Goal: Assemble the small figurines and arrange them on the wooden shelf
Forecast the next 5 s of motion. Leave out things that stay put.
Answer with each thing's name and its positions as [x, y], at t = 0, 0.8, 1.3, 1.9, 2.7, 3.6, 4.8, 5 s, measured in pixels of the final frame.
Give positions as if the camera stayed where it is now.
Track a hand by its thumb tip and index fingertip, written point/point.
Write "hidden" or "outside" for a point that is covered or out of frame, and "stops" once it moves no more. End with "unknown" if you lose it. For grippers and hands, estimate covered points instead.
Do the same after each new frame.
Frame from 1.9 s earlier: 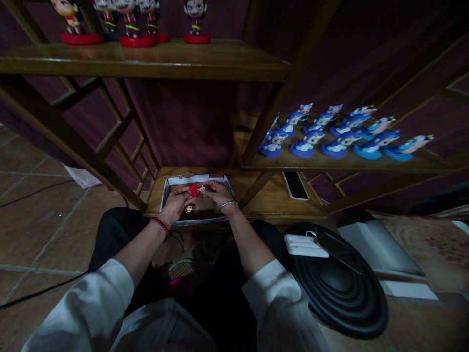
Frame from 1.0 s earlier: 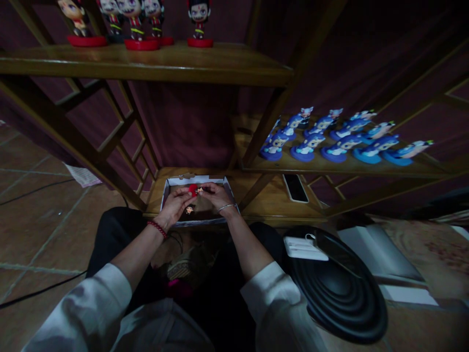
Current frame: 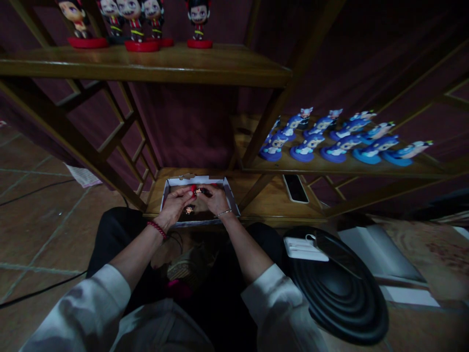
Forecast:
small black-haired figurine with orange top: [201, 192] [200, 193] [200, 193] [193, 185] [187, 181] [161, 160] hidden hidden
round red figurine base: [193, 191] [193, 192] [193, 192] [192, 191] [186, 188] [160, 171] hidden hidden
left hand: [194, 193]/[193, 189] [194, 194]/[193, 190] [196, 195]/[194, 193] [187, 190]/[186, 187] [181, 187]/[178, 186] [146, 180]/[151, 161] unknown
right hand: [198, 193]/[196, 188] [197, 194]/[195, 189] [198, 195]/[195, 191] [193, 194]/[198, 175] [186, 192]/[188, 181] [153, 186]/[164, 157] unknown

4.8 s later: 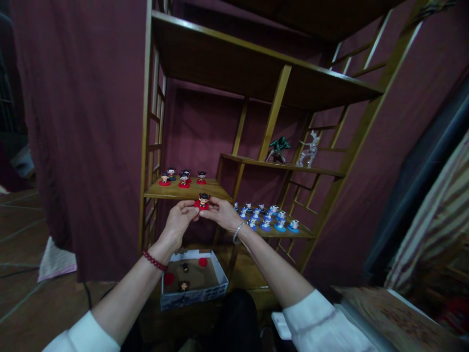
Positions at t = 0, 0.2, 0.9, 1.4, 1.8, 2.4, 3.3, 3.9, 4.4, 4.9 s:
small black-haired figurine with orange top: [204, 200] [206, 196] [204, 183] [204, 183] [202, 181] [199, 181] stops
round red figurine base: [202, 206] [205, 200] [204, 189] [203, 188] [202, 187] [199, 186] stops
left hand: [202, 208]/[196, 204] [204, 203]/[197, 199] [200, 195]/[200, 187] [206, 202]/[203, 193] [206, 200]/[201, 191] [205, 195]/[199, 189] [204, 194]/[199, 189] [204, 194]/[198, 189] [204, 195]/[199, 190] [198, 201]/[201, 193]
right hand: [200, 214]/[200, 205] [201, 209]/[202, 200] [200, 193]/[201, 190] [201, 193]/[201, 188] [200, 192]/[200, 187] [197, 189]/[198, 186] [196, 188]/[195, 184] [197, 189]/[196, 185] [199, 188]/[200, 184] [205, 185]/[205, 181]

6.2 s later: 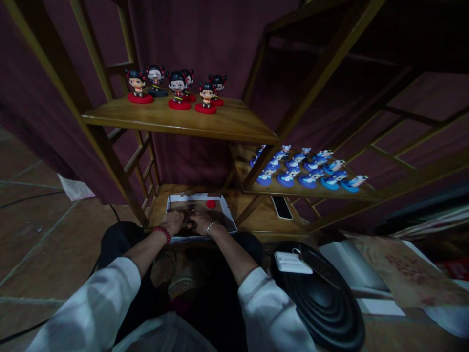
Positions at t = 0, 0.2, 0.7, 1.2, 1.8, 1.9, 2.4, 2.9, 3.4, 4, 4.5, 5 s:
small black-haired figurine with orange top: [190, 227] [190, 227] [197, 223] [204, 220] [203, 217] [203, 215] [204, 208] [203, 206] [205, 206] [207, 219] [210, 221] [211, 213]
left hand: [181, 219]/[182, 222] [181, 218]/[183, 218] [183, 219]/[182, 219] [190, 219]/[190, 218] [186, 211]/[189, 206] [186, 211]/[189, 206] [188, 211]/[190, 204] [190, 211]/[192, 204] [190, 211]/[191, 203] [184, 219]/[183, 214] stops
right hand: [192, 230]/[190, 225] [192, 230]/[187, 229] [196, 228]/[192, 224] [203, 229]/[200, 224] [200, 220]/[201, 217] [200, 216]/[200, 214] [201, 208]/[202, 204] [203, 206]/[204, 202] [204, 206]/[204, 200] [205, 219]/[203, 217] [208, 222]/[206, 220] [210, 215]/[209, 212]

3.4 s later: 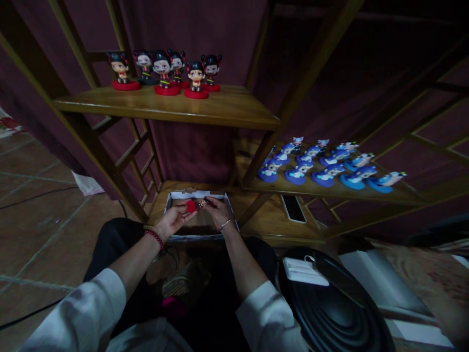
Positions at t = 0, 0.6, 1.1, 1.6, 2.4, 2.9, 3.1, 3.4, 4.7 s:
small black-haired figurine with orange top: [203, 203] [208, 218] [210, 220] [212, 212] [200, 208] [199, 205] stops
round red figurine base: [191, 206] [183, 217] [182, 213] [181, 212] [186, 213] [189, 209] [190, 207] stops
left hand: [188, 208]/[190, 200] [183, 216]/[181, 211] [182, 214]/[182, 208] [182, 213]/[182, 208] [184, 214]/[184, 208] [188, 211]/[189, 204] [189, 210]/[189, 203] [190, 210]/[190, 202] [193, 208]/[193, 200]
right hand: [203, 203]/[205, 198] [206, 218]/[204, 215] [209, 221]/[207, 219] [212, 213]/[210, 210] [198, 209]/[196, 204] [197, 207]/[197, 200] [197, 206]/[196, 198] [197, 205]/[196, 198] [198, 206]/[199, 201]

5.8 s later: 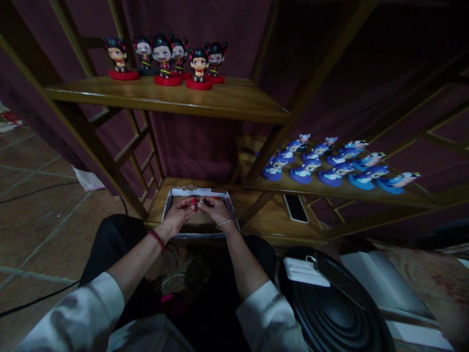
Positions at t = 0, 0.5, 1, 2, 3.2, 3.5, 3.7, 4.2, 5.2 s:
small black-haired figurine with orange top: [201, 202] [201, 202] [201, 203] [202, 205] [206, 201] [202, 198] [199, 195] [195, 185] [191, 165]
round red figurine base: [194, 204] [194, 204] [194, 205] [196, 206] [196, 204] [191, 200] [190, 197] [187, 192] [189, 178]
left hand: [195, 207]/[195, 200] [197, 207]/[196, 201] [196, 208]/[196, 202] [197, 209]/[198, 204] [196, 205]/[200, 201] [191, 201]/[195, 197] [188, 197]/[192, 193] [182, 193]/[187, 180] [177, 181]/[186, 162]
right hand: [199, 204]/[199, 204] [199, 206]/[198, 203] [198, 206]/[198, 202] [199, 209]/[198, 204] [203, 206]/[202, 199] [199, 202]/[198, 195] [196, 199]/[197, 186] [194, 190]/[194, 176] [187, 188]/[197, 159]

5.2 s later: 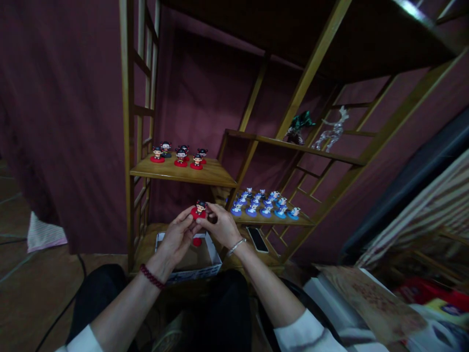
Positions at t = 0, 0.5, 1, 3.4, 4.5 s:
small black-haired figurine with orange top: [200, 207] [206, 202] [210, 189] [177, 160] [179, 158]
round red figurine base: [199, 214] [204, 209] [208, 196] [177, 167] [179, 166]
left hand: [195, 215]/[196, 206] [199, 210]/[199, 202] [201, 199]/[200, 192] [164, 230]/[180, 229] [182, 164]/[184, 166]
right hand: [198, 220]/[200, 204] [203, 216]/[206, 198] [208, 202]/[209, 184] [188, 149]/[185, 137] [181, 154]/[177, 149]

